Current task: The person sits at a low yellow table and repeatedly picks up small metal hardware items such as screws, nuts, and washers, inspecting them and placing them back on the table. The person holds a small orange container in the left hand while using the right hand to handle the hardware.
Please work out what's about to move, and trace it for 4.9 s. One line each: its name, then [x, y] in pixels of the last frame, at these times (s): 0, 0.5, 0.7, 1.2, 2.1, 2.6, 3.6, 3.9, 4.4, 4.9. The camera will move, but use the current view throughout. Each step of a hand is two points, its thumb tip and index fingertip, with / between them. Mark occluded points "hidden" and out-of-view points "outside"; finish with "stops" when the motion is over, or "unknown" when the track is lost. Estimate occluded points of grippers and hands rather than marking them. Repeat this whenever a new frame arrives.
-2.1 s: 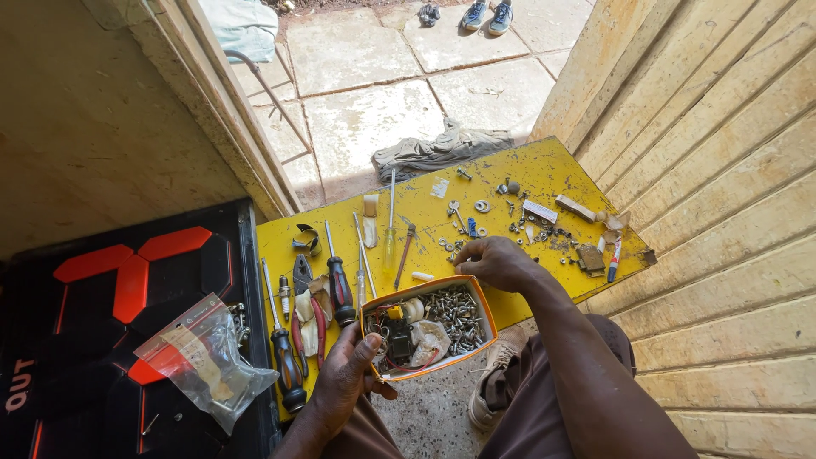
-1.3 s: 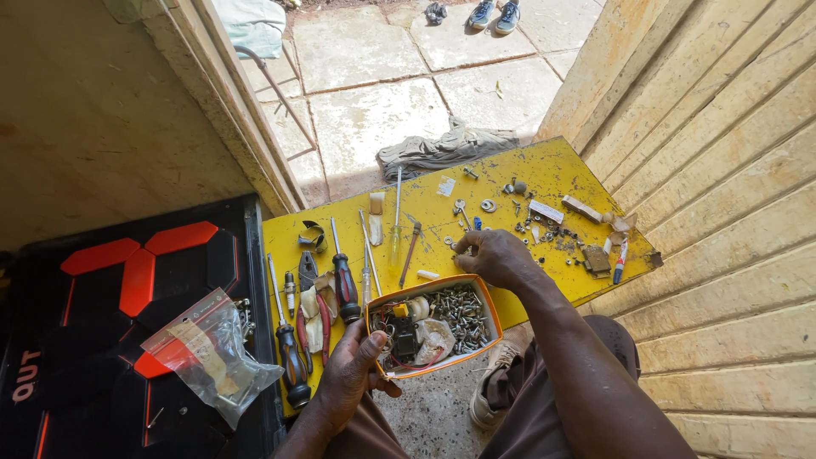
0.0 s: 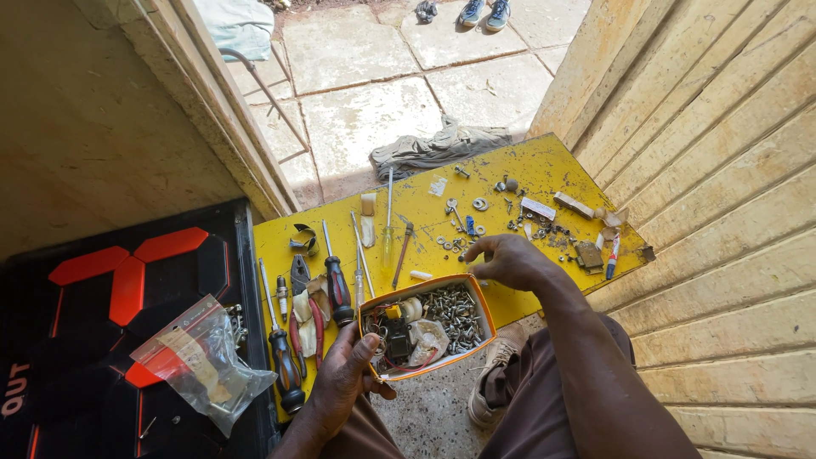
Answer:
right hand: [472, 271]/[467, 267] [468, 252]/[474, 259] [497, 233]/[492, 231] [455, 246]/[454, 245] [466, 309]/[460, 308] [466, 256]/[458, 253] [445, 207]/[441, 207] [448, 209]/[444, 209] [447, 224]/[444, 222] [454, 222]/[441, 220]

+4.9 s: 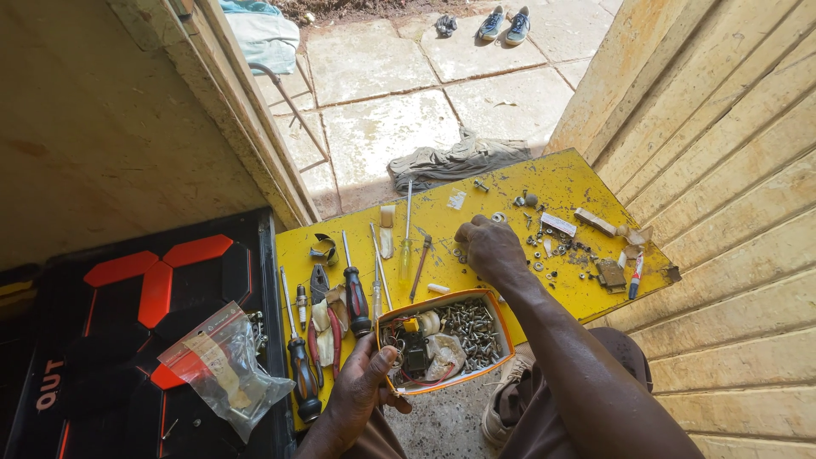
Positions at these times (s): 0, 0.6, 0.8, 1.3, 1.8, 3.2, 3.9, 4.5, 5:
left hand: [392, 347]/[397, 327] [390, 345]/[383, 320] [390, 344]/[381, 322] [388, 344]/[393, 322] [388, 344]/[381, 322] [389, 342]/[379, 319] [387, 341]/[376, 320] [391, 341]/[385, 318] [390, 340]/[386, 320]
right hand: [470, 240]/[457, 238] [513, 251]/[509, 245] [486, 270]/[485, 263] [532, 249]/[517, 235] [492, 255]/[500, 256] [552, 243]/[533, 242] [546, 245]/[530, 246] [513, 277]/[515, 276] [465, 331]/[454, 332]

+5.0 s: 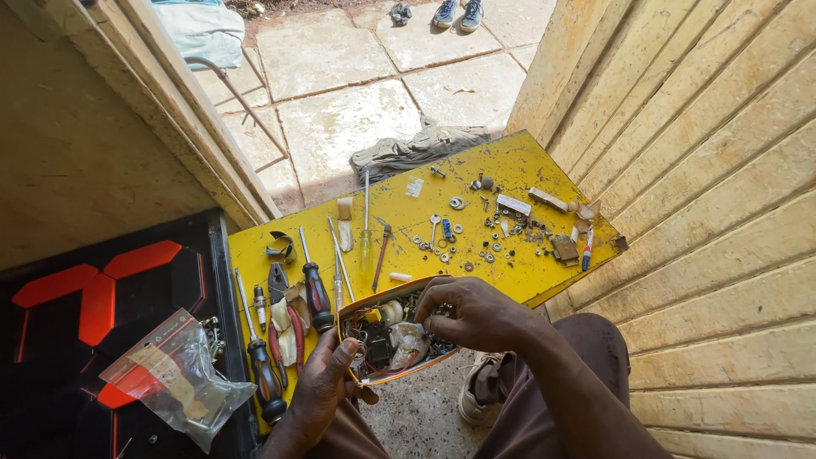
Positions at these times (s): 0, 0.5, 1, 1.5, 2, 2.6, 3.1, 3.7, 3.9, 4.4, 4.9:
orange container of screws: [402, 331] [405, 329] [406, 331] [405, 336] [408, 340] [409, 343] [410, 344] [409, 349] [410, 351] [412, 357] [412, 369]
left hand: [353, 339]/[351, 319] [350, 338]/[352, 317] [352, 341]/[354, 319] [349, 346]/[357, 328] [353, 350]/[359, 330] [349, 352]/[350, 333] [351, 352]/[356, 333] [346, 355]/[331, 348] [348, 353]/[351, 338] [348, 362]/[331, 354] [348, 375]/[337, 358]
right hand: [427, 323]/[417, 325] [496, 233]/[502, 236] [525, 217]/[514, 214] [495, 212]/[502, 221] [488, 201]/[491, 203] [487, 198]/[490, 208] [490, 221]/[491, 220] [529, 178]/[518, 180] [500, 197]/[510, 195] [530, 170]/[521, 172] [494, 184]/[496, 192]

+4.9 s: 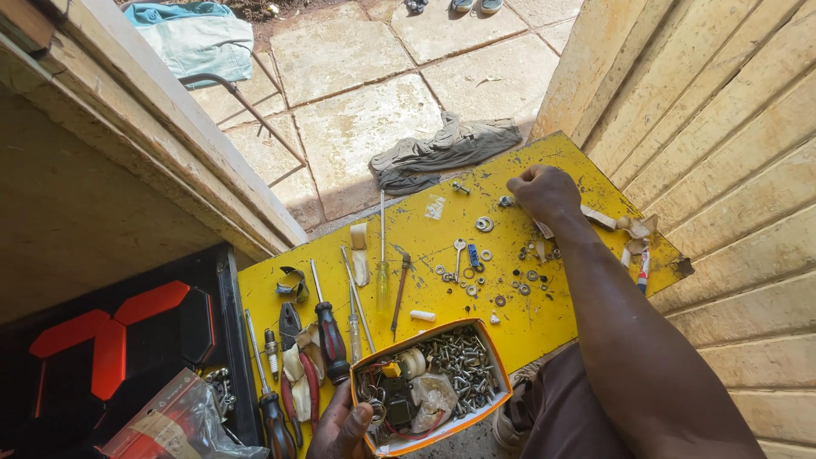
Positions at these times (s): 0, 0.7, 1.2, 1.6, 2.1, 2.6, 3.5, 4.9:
orange container of screws: [430, 386] [431, 384] [429, 369] [426, 362] [427, 359] [426, 356] [420, 361] [431, 354]
small white labelled box: [543, 227] hidden hidden hidden [532, 201] [518, 227] [518, 227] hidden
left hand: [361, 397]/[353, 373] [364, 391]/[373, 364] [362, 379]/[355, 357] [358, 373]/[360, 351] [359, 369]/[352, 354] [363, 371]/[370, 345] [360, 375]/[369, 344] [361, 361]/[362, 343]
right hand: [512, 184]/[515, 191] [490, 204]/[501, 203] [499, 205]/[506, 216] [532, 198]/[520, 202] [524, 195]/[528, 190] [534, 194]/[522, 195] [475, 325]/[447, 322] [458, 181]/[446, 184]

